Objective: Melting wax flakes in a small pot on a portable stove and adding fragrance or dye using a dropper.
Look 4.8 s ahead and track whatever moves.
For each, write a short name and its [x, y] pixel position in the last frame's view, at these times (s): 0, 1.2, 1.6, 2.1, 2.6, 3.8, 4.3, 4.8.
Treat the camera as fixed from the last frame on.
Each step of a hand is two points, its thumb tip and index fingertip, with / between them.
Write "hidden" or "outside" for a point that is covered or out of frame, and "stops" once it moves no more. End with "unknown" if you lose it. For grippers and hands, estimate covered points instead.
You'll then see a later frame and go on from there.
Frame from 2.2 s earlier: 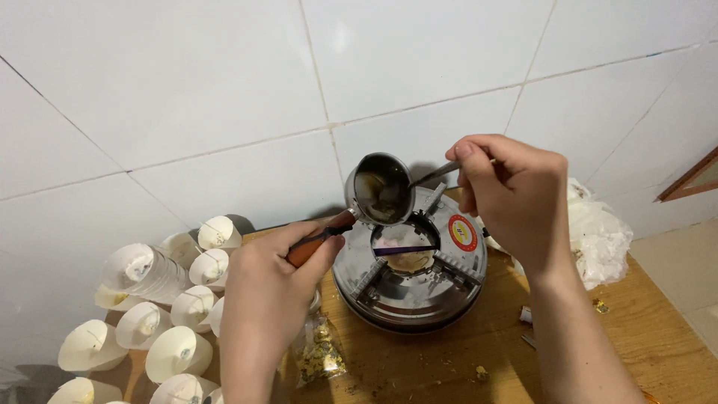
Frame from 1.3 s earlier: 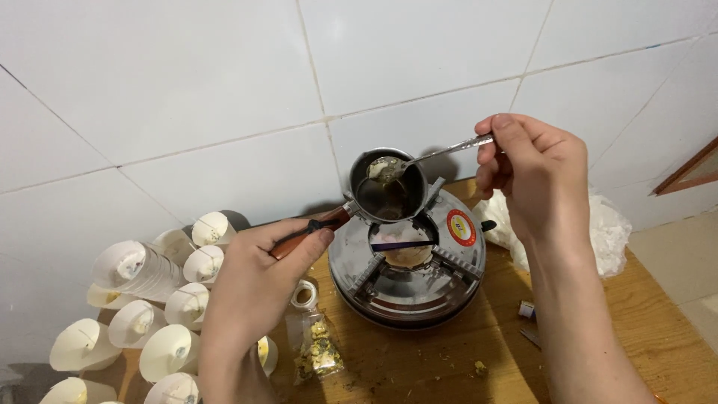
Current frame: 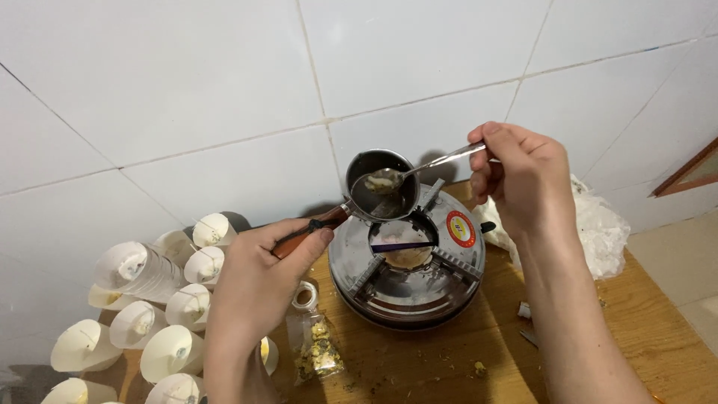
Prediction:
long metal stirring spoon: [438, 162] [432, 165] [435, 181] [430, 175] [423, 168] [435, 155] [436, 171] [437, 154]
left hand: [328, 231]/[340, 241] [336, 224]/[341, 245] [340, 225]/[351, 232] [335, 232]/[350, 227] [335, 240]/[349, 231] [329, 236]/[342, 232] [328, 231]/[343, 227] [337, 227]/[349, 230]
right hand: [487, 129]/[470, 144] [476, 133]/[460, 151] [459, 144]/[447, 171] [451, 148]/[440, 174] [455, 157]/[438, 175] [474, 154]/[453, 166] [472, 142]/[450, 169] [497, 122]/[469, 144]

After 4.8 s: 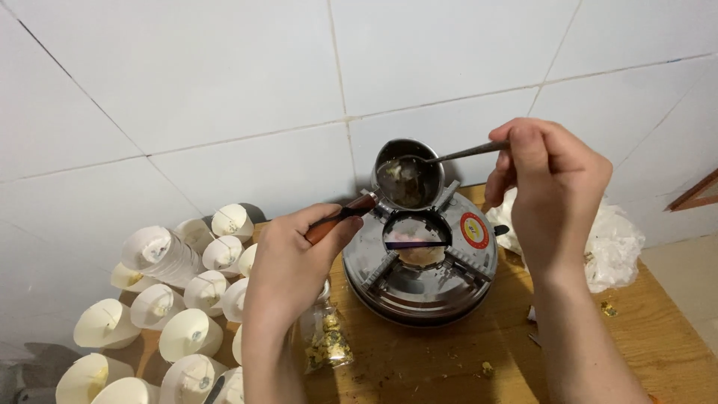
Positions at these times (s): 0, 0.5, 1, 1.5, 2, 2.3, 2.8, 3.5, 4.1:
small steel pot with wooden handle: [407, 175] [406, 181] [405, 183] [405, 186] [404, 186] [407, 186] [410, 186] [410, 183] [416, 192]
long metal stirring spoon: [458, 155] [445, 174] [443, 178] [449, 177] [452, 179] [454, 179] [461, 157] [452, 173] [463, 163]
left hand: [356, 221]/[367, 224] [355, 223]/[360, 237] [355, 223]/[362, 236] [357, 224]/[363, 235] [359, 223]/[360, 240] [361, 223]/[358, 246] [365, 222]/[352, 251] [357, 225]/[366, 233] [360, 237]/[367, 234]
right hand: [519, 126]/[490, 146] [477, 149]/[458, 168] [475, 153]/[457, 172] [485, 144]/[466, 163] [492, 136]/[478, 163] [495, 133]/[479, 159] [513, 121]/[495, 140] [498, 134]/[483, 155] [508, 133]/[485, 157]

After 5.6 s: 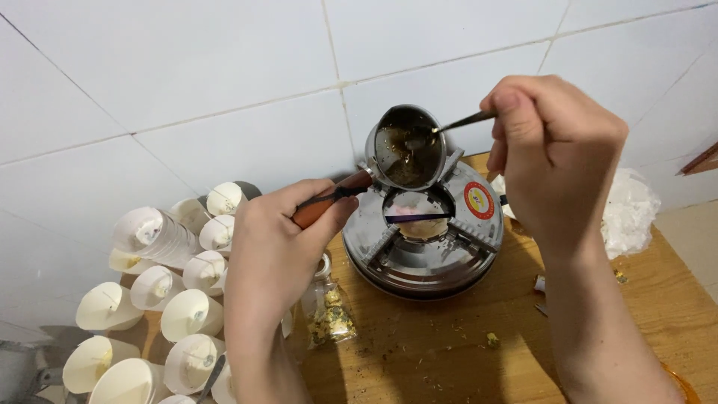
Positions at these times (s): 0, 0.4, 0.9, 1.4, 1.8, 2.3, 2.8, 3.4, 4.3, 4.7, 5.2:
small steel pot with wooden handle: [407, 147] [395, 131] [421, 140] [421, 145] [422, 147] [416, 145] [415, 145] [413, 144] [407, 142] stops
long metal stirring spoon: [460, 123] [439, 131] [464, 117] [473, 107] [460, 121] [464, 122] [464, 137] [451, 136] [457, 123] [490, 102] [458, 124]
left hand: [349, 203]/[360, 203] [341, 190]/[351, 195] [351, 193]/[361, 190] [350, 197]/[360, 196] [353, 199]/[362, 200] [347, 198]/[354, 198] [345, 198]/[353, 198] [345, 196]/[356, 202] [351, 190]/[363, 189] [352, 191]/[363, 198] [352, 195]/[358, 200]
right hand: [513, 85]/[484, 114] [494, 91]/[472, 114] [508, 83]/[485, 103] [533, 86]/[502, 98] [507, 105]/[477, 124] [510, 102]/[484, 132] [503, 104]/[477, 139] [486, 121]/[471, 149] [511, 93]/[494, 106] [556, 68]/[531, 83] [498, 96]/[478, 112]

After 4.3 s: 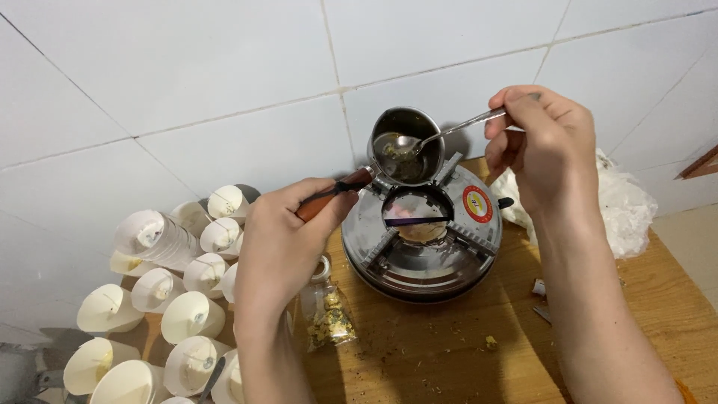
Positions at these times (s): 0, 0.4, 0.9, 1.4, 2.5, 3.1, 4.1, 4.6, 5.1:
small steel pot with wooden handle: [406, 146] [406, 148] [403, 145] [398, 138] [403, 141] [400, 139] [390, 142] [392, 143] [380, 138]
long metal stirring spoon: [455, 128] [488, 107] [457, 128] [445, 130] [456, 119] [448, 128] [435, 141] [450, 114] [429, 144]
left hand: [351, 194]/[363, 192] [352, 195]/[363, 201] [352, 198]/[358, 203] [350, 192]/[356, 198] [357, 194]/[363, 197] [357, 192]/[360, 195] [347, 193]/[353, 194] [350, 193]/[357, 187] [337, 191]/[341, 194]
right hand: [508, 98]/[492, 111] [551, 75]/[527, 89] [496, 101]/[476, 117] [497, 96]/[483, 111] [503, 97]/[480, 111] [500, 99]/[482, 113] [478, 115]/[465, 125] [503, 89]/[479, 104] [471, 120]/[458, 130]

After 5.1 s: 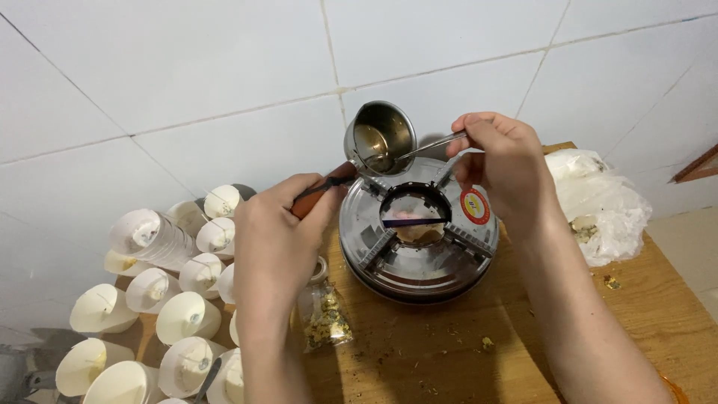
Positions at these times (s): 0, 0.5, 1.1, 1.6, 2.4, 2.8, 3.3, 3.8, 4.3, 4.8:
small steel pot with wooden handle: [380, 139] [407, 139] [413, 153] [416, 152] [397, 336] outside outside outside outside outside
long metal stirring spoon: [429, 146] [462, 105] [455, 146] [468, 143] [420, 399] outside outside outside stops
left hand: [337, 191]/[341, 195] [356, 184]/[365, 195] [361, 190]/[371, 196] [362, 192]/[370, 191] outside outside outside outside outside outside
right hand: [471, 123]/[458, 132] [522, 84]/[496, 100] [487, 122]/[466, 142] [503, 116]/[483, 141] [424, 275]/[418, 273] outside outside outside outside outside

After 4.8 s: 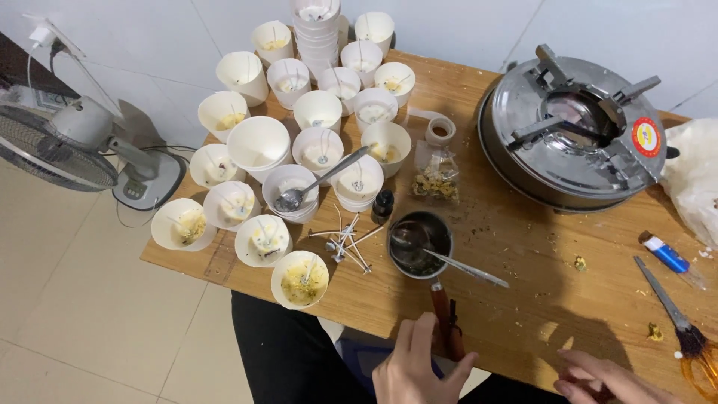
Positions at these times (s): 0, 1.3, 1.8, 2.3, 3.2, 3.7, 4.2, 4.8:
small steel pot with wooden handle: [420, 245] [420, 245] [420, 245] [420, 245] [420, 235] [455, 255] [495, 230] [617, 195]
long metal stirring spoon: [449, 260] [449, 260] [449, 260] [449, 260] [449, 260] [449, 260] [449, 260] outside
translucent plastic cup with wick: [317, 150] [317, 150] [319, 150] [325, 132] [607, 283] [552, 274] stops
left hand: [472, 359]/[433, 317] [460, 347]/[435, 322] [465, 351]/[440, 319] [469, 344]/[441, 322] [451, 331]/[439, 318] [470, 357]/[465, 345] [494, 352]/[500, 326] [543, 314]/[549, 306]
right hand: [563, 373]/[561, 347] [346, 98]/[333, 112] [343, 141]/[357, 127] [345, 120]/[350, 132] [624, 268]/[617, 256] [594, 281]/[586, 272] [544, 323]/[552, 282] outside/[714, 160]

